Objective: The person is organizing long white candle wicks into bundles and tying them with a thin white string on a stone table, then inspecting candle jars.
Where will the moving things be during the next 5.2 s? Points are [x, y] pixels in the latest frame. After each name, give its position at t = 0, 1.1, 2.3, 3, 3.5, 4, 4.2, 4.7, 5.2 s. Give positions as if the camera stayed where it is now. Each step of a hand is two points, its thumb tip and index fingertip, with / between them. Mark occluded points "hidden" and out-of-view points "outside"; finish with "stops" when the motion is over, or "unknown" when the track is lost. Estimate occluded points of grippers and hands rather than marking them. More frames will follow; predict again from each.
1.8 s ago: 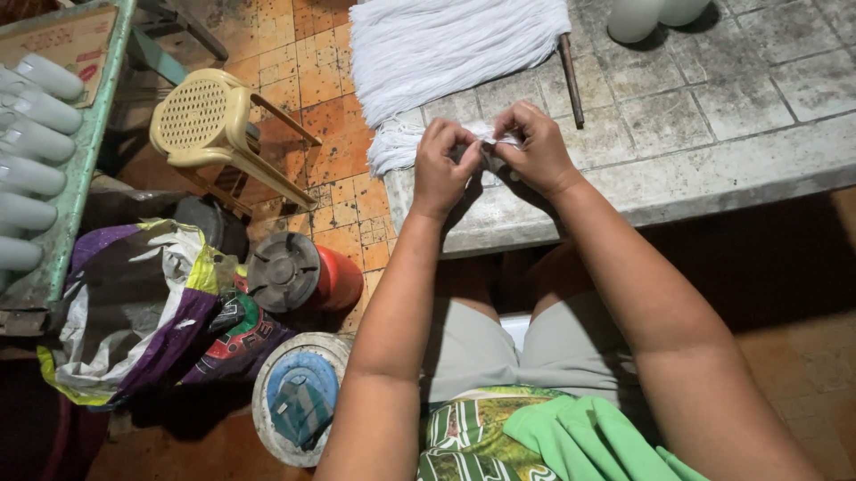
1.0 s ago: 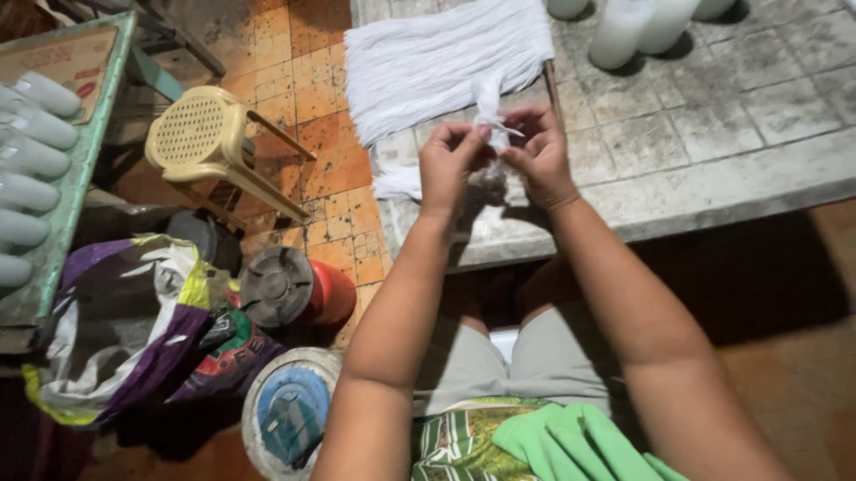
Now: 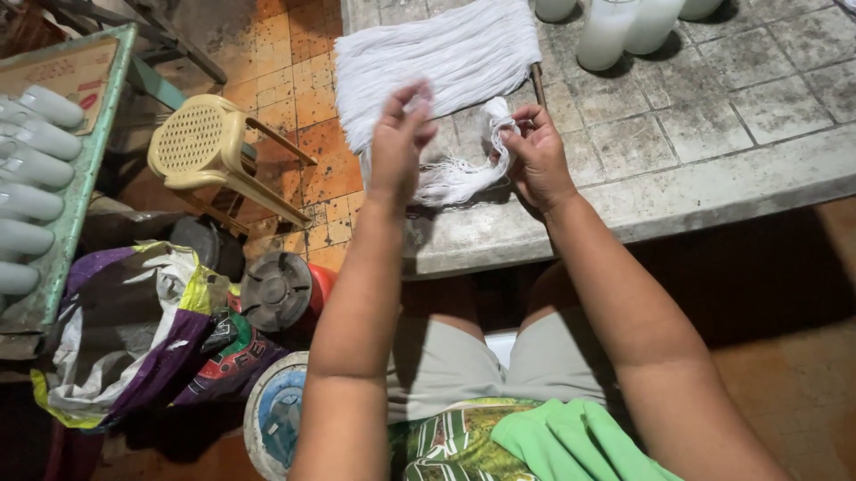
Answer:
small bundle of white wicks: [487, 163] [488, 158] [469, 124] [465, 138] [482, 147] [500, 135] [533, 127] [591, 75] [509, 86]
left hand: [427, 108]/[426, 87] [441, 135]/[446, 133] [454, 115]/[446, 109] [443, 124]/[438, 118] [472, 136]/[461, 138] [436, 120]/[434, 117] [425, 131]/[420, 132] [443, 118]/[446, 127] [503, 135]/[504, 121]
right hand: [501, 134]/[518, 118] [506, 123]/[511, 113] [491, 106]/[492, 88] [481, 132]/[481, 109] [502, 116]/[492, 93] [585, 87]/[573, 84] [599, 27]/[610, 56] outside outside

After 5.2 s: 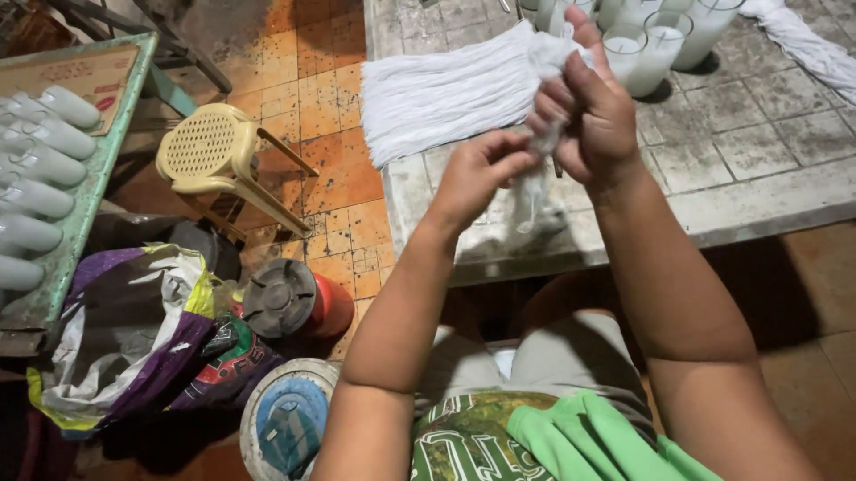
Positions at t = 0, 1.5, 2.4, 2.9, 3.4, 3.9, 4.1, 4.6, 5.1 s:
small bundle of white wicks: [546, 120] [503, 190] [506, 198] [504, 212] [508, 215] [500, 218] [532, 168] [554, 143] [538, 158]
left hand: [535, 160]/[536, 148] [490, 165]/[480, 161] [487, 168]/[475, 151] [489, 174]/[481, 157] [478, 180]/[464, 167] [489, 177]/[491, 150] [472, 180]/[476, 160] [454, 167]/[459, 165] [483, 171]/[470, 142]
right hand: [576, 55]/[568, 11] [500, 175]/[503, 166] [515, 164]/[516, 168] [499, 187]/[500, 175] [503, 191]/[506, 175] [505, 202]/[507, 192] [571, 141]/[564, 135] [598, 119]/[584, 124] [549, 123]/[542, 140]

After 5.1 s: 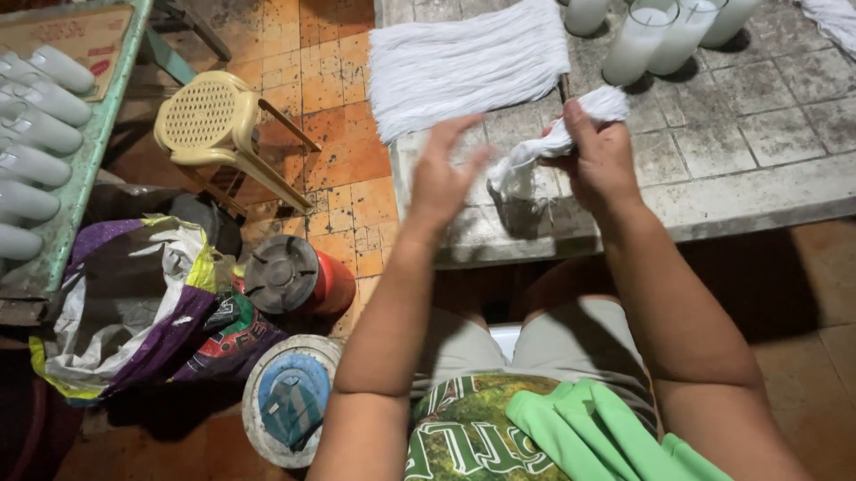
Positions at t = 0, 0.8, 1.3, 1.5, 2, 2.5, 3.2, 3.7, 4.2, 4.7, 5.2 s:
small bundle of white wicks: [556, 138] [556, 134] [535, 150] [536, 157] [538, 176] [550, 161] [654, 71] [565, 166] stops
single white wick string: hidden hidden hidden hidden hidden hidden [449, 138] [519, 127] [533, 174] [555, 171] [530, 173]
left hand: [498, 150]/[486, 118] [537, 149]/[530, 143] [505, 145]/[507, 145] [515, 145]/[514, 143] [505, 139]/[508, 133] [493, 127]/[507, 137] [465, 132]/[473, 136] [484, 130]/[481, 138] [446, 174]/[441, 185] [446, 153]/[443, 160] [477, 160]/[468, 159]
right hand: [571, 100]/[562, 119] [552, 126]/[561, 129] [525, 152]/[536, 148] [541, 138]/[550, 144] [539, 155]/[540, 137] [597, 112]/[584, 129] [621, 98]/[609, 88] [570, 122]/[563, 130] [655, 182]/[654, 186] [699, 187]/[709, 178] [659, 195]/[668, 167]

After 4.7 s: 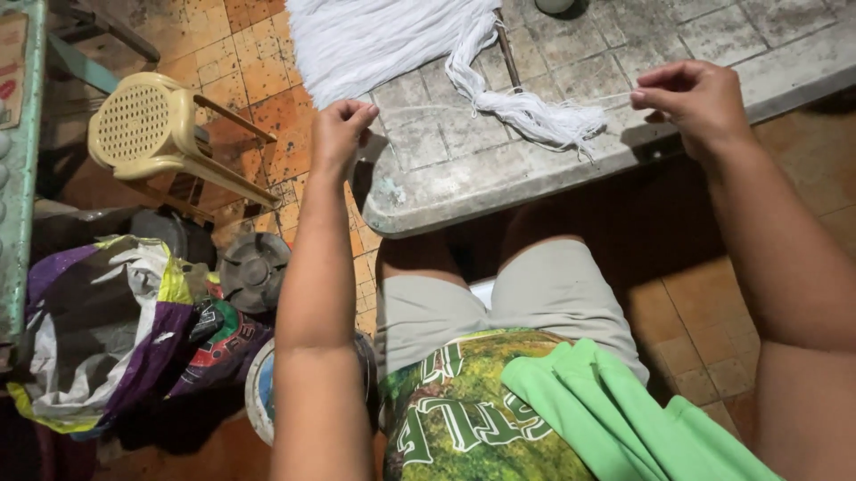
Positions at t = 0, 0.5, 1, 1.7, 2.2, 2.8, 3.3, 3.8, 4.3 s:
small bundle of white wicks: [506, 103] [506, 103] [488, 100] [465, 113] [469, 109] [469, 109] [454, 107] [462, 111] [462, 119]
single white wick string: [488, 107] [467, 115] hidden hidden hidden hidden hidden hidden hidden
left hand: [375, 109]/[374, 117] [413, 112]/[404, 112] [378, 192]/[371, 198] [355, 120]/[354, 112] [364, 115]/[361, 107] [360, 95]/[359, 88] [440, 108]/[432, 108] [456, 114]/[451, 122] [443, 129]/[443, 128]
right hand: [633, 97]/[642, 86] [597, 113]/[602, 83] [437, 108]/[415, 99] [554, 112]/[557, 107] [608, 107]/[609, 105] [525, 104]/[531, 78] [474, 107]/[470, 105] [471, 114]/[467, 106] [470, 104]/[468, 100]

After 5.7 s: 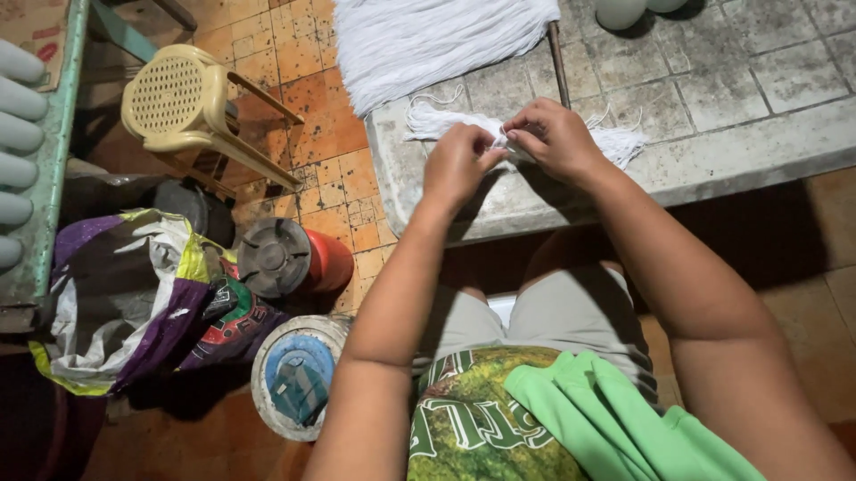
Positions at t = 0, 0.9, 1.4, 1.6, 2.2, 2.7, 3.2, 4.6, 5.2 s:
small bundle of white wicks: [506, 136] [490, 152] [475, 147] [474, 130] [579, 106] [525, 120] [513, 127] [522, 137] [493, 129]
left hand: [506, 155]/[492, 145] [461, 152]/[460, 154] [444, 146]/[457, 149] [377, 117]/[391, 114] [287, 93]/[301, 78] [522, 122]/[525, 115] [493, 119]/[485, 122] [503, 130]/[500, 118] [505, 132]/[492, 134]
right hand: [511, 135]/[510, 129] [470, 167]/[476, 145] [486, 143]/[489, 135] [486, 129]/[495, 122] [594, 73]/[607, 76] [524, 124]/[538, 115] [514, 135]/[522, 128] [519, 163]/[516, 119] [514, 135]/[514, 127]

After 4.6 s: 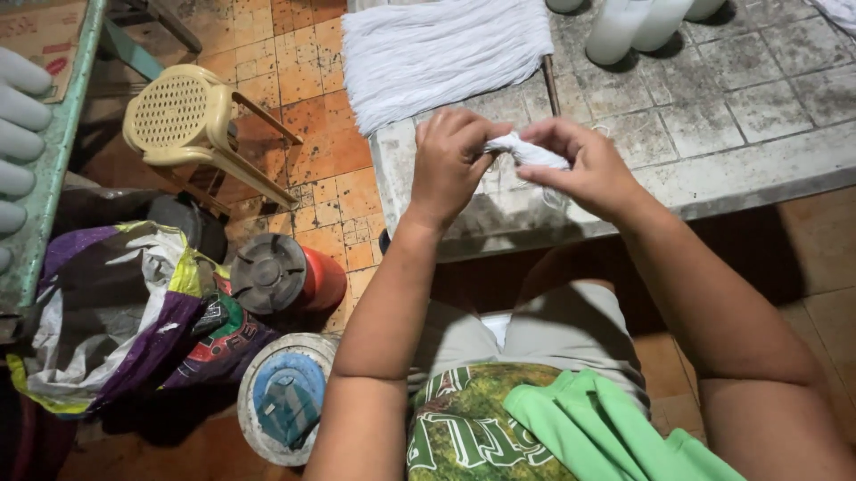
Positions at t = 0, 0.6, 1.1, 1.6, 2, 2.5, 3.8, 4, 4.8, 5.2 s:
small bundle of white wicks: [524, 154] [502, 144] [510, 157] [609, 140] [706, 81] [624, 131] stops
single white wick string: hidden hidden hidden [430, 128] [356, 107] [513, 111] [647, 85] [670, 80] [669, 114] [664, 116]
left hand: [505, 149]/[503, 137] [509, 149]/[497, 150] [472, 138]/[475, 142] [318, 126]/[316, 118] [354, 89]/[361, 99] [491, 109]/[492, 112] [506, 114]/[508, 122] [498, 107]/[497, 112] [445, 128]/[446, 135] [421, 126]/[423, 129]
right hand: [520, 178]/[518, 138] [515, 153]/[516, 145] [521, 143]/[527, 132] [625, 117]/[627, 119] [720, 1]/outside [547, 115]/[546, 116] outside/[842, 49] outside outside outside

